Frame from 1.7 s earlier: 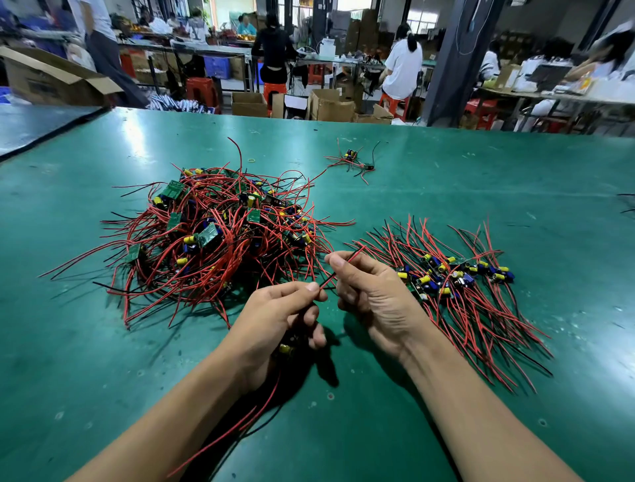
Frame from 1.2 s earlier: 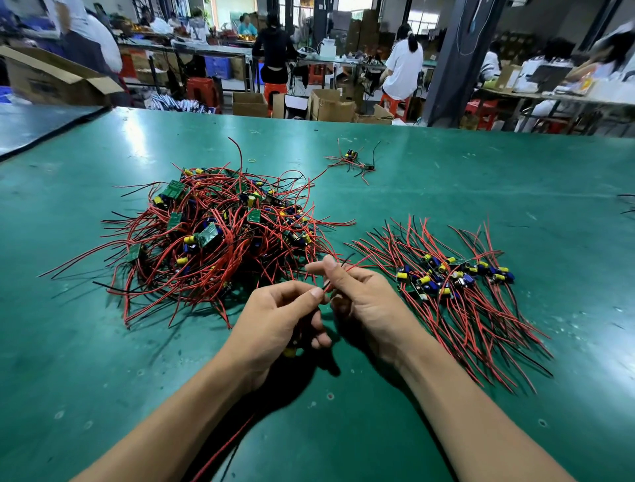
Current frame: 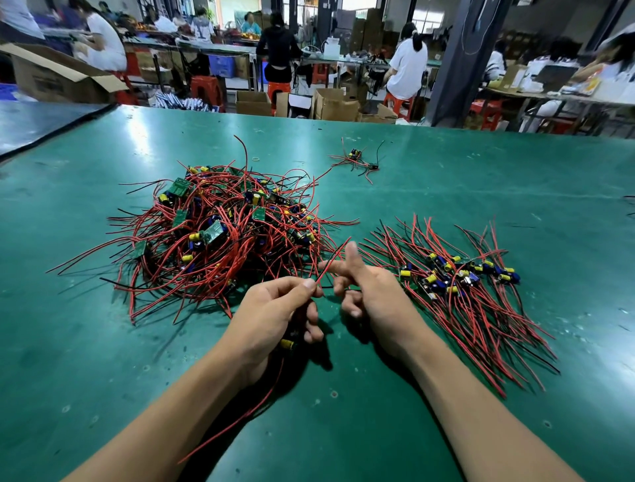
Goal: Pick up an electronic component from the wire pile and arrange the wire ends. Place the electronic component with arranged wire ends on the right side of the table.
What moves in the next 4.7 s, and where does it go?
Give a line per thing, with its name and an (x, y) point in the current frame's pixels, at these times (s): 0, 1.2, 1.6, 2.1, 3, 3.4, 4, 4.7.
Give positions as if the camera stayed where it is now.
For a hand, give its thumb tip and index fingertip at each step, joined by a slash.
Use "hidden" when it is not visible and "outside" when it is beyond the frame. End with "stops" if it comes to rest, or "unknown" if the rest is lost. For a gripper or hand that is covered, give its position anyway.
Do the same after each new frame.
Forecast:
small circuit board with red and black wires: (291, 338) (297, 344) (315, 324) (322, 300) hidden hidden (356, 322) hidden
left hand: (316, 282)/(323, 296) (326, 295)/(328, 314) (315, 270)/(332, 274) (278, 246)/(318, 251) (311, 291)/(309, 273) (313, 287)/(303, 278) (321, 291)/(319, 285) (343, 321)/(340, 321)
right hand: (348, 245)/(319, 267) (347, 263)/(335, 258) (359, 245)/(353, 247) (311, 300)/(329, 265) (339, 285)/(334, 270) (339, 267)/(343, 279) (317, 285)/(339, 332) (354, 279)/(369, 301)

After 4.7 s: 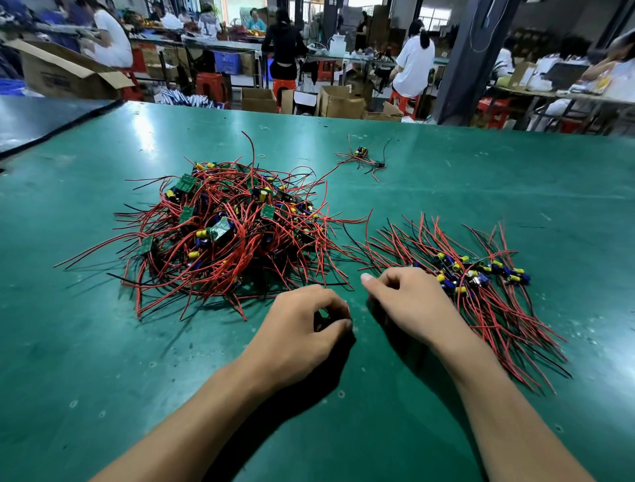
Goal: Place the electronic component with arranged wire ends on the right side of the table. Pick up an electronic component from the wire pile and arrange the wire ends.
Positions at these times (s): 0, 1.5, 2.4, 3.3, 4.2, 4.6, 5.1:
small circuit board with red and black wires: hidden (356, 268) (351, 296) (342, 318) (332, 318) (337, 328) (326, 326)
left hand: (348, 320)/(345, 319) (330, 267)/(349, 294) (353, 291)/(363, 298) (342, 301)/(356, 311) (339, 299)/(350, 314) (346, 308)/(358, 321) (341, 298)/(349, 311)
right hand: (360, 277)/(374, 300) (354, 271)/(341, 291) (348, 255)/(345, 278) (333, 260)/(316, 288) (353, 249)/(343, 277) (361, 243)/(357, 286) (340, 256)/(323, 289)

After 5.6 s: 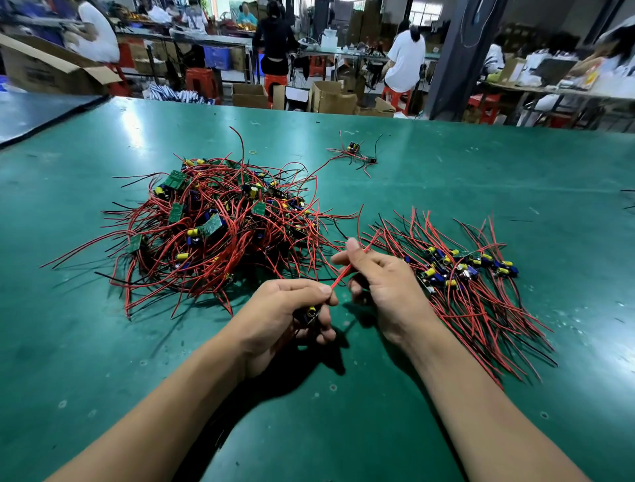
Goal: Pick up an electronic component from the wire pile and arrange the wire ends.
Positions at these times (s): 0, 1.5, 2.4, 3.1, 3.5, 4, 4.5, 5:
small circuit board with red and black wires: (308, 315) (326, 291) (340, 257) (294, 277) (319, 330) (313, 320) (323, 322) (312, 319)
left hand: (334, 293)/(338, 305) (308, 260)/(326, 260) (313, 272)/(317, 250) (297, 255)/(313, 263) (335, 302)/(342, 314) (322, 287)/(327, 300) (334, 299)/(333, 305) (330, 290)/(331, 298)
right hand: (348, 239)/(330, 264) (346, 259)/(342, 256) (324, 264)/(338, 250) (343, 238)/(344, 255) (315, 276)/(305, 288) (324, 255)/(315, 282) (350, 241)/(323, 276) (335, 243)/(310, 269)

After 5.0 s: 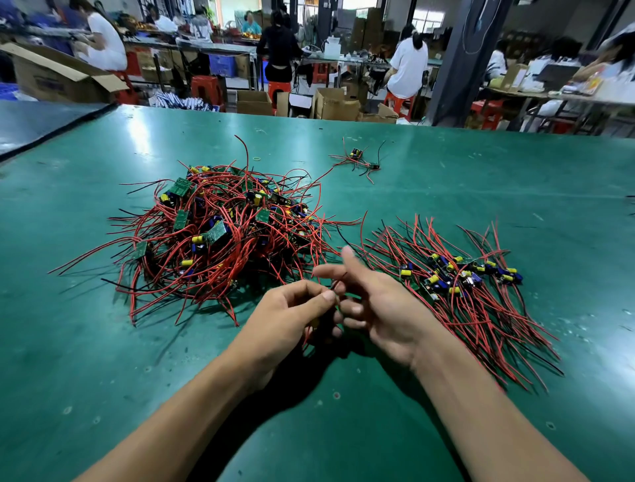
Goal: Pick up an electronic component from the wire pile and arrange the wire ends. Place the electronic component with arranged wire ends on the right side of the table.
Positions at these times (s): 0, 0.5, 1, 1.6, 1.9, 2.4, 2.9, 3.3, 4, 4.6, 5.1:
small circuit board with red and black wires: (316, 326) (313, 324) (327, 334) (315, 304) (325, 299) (400, 268) hidden hidden hidden hidden hidden
small circuit board with red and black wires: hidden hidden hidden hidden hidden hidden hidden hidden (340, 299) (364, 254) (322, 282)
left hand: (334, 297)/(335, 305) (329, 290)/(334, 298) (343, 309)/(344, 318) (306, 265)/(327, 282) (288, 251)/(334, 273) (304, 275)/(311, 273) (283, 257)/(258, 218) (293, 269)/(286, 238) (334, 297)/(332, 310) (315, 264)/(333, 295) (316, 262)/(333, 276)
right hand: (339, 250)/(314, 276) (323, 260)/(310, 280) (387, 239)/(378, 254) (392, 229)/(337, 248) (321, 267)/(336, 268) (379, 263)/(385, 251) (342, 285)/(343, 284) (327, 286)/(324, 275) (327, 254)/(329, 277) (371, 245)/(351, 246) (328, 277)/(324, 269)

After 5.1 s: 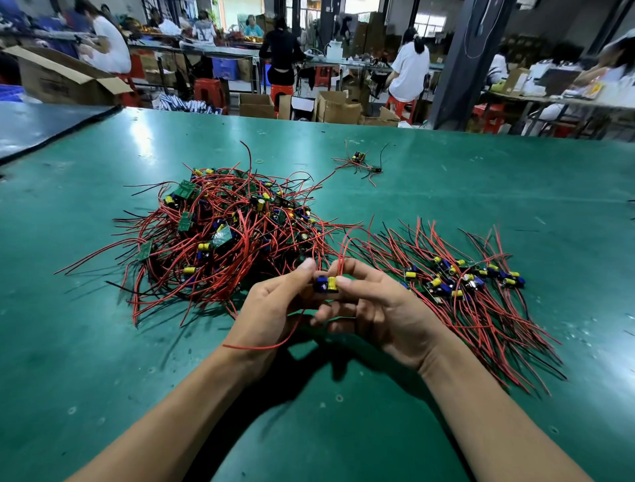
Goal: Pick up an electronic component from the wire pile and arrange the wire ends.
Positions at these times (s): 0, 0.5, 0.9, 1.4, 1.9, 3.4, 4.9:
small circuit board with red and black wires: (325, 284) (328, 276) (342, 284) (333, 306) (333, 327) (322, 327) (313, 327)
left hand: (320, 264)/(336, 279) (318, 278)/(323, 274) (308, 295)/(332, 288) (342, 295)/(340, 298) (344, 300)/(345, 305) (334, 298)/(336, 310) (327, 297)/(329, 307)
right hand: (331, 280)/(328, 272) (333, 273)/(336, 266) (341, 263)/(342, 271) (332, 271)/(337, 279) (345, 254)/(334, 280) (331, 265)/(308, 288) (318, 274)/(304, 297)

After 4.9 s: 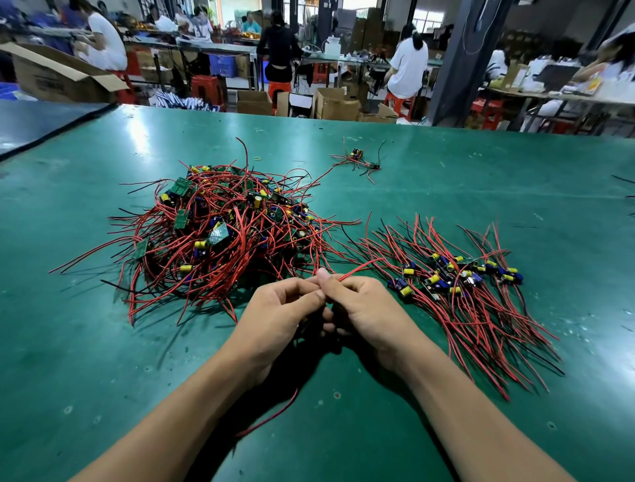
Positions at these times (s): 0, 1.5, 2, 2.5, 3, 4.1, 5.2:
small circuit board with red and black wires: (312, 324) (288, 279) (326, 249) (335, 295) (340, 319) (325, 330) (323, 331)
left hand: (325, 294)/(327, 303) (272, 242)/(276, 248) (301, 258)/(295, 252) (336, 280)/(332, 294) (345, 313)/(327, 305) (332, 313)/(339, 325) (336, 310)/(340, 322)
right hand: (315, 270)/(302, 294) (298, 313)/(314, 296) (335, 256)/(332, 267) (337, 287)/(340, 288) (321, 280)/(326, 291) (328, 267)/(316, 291) (336, 261)/(322, 285)

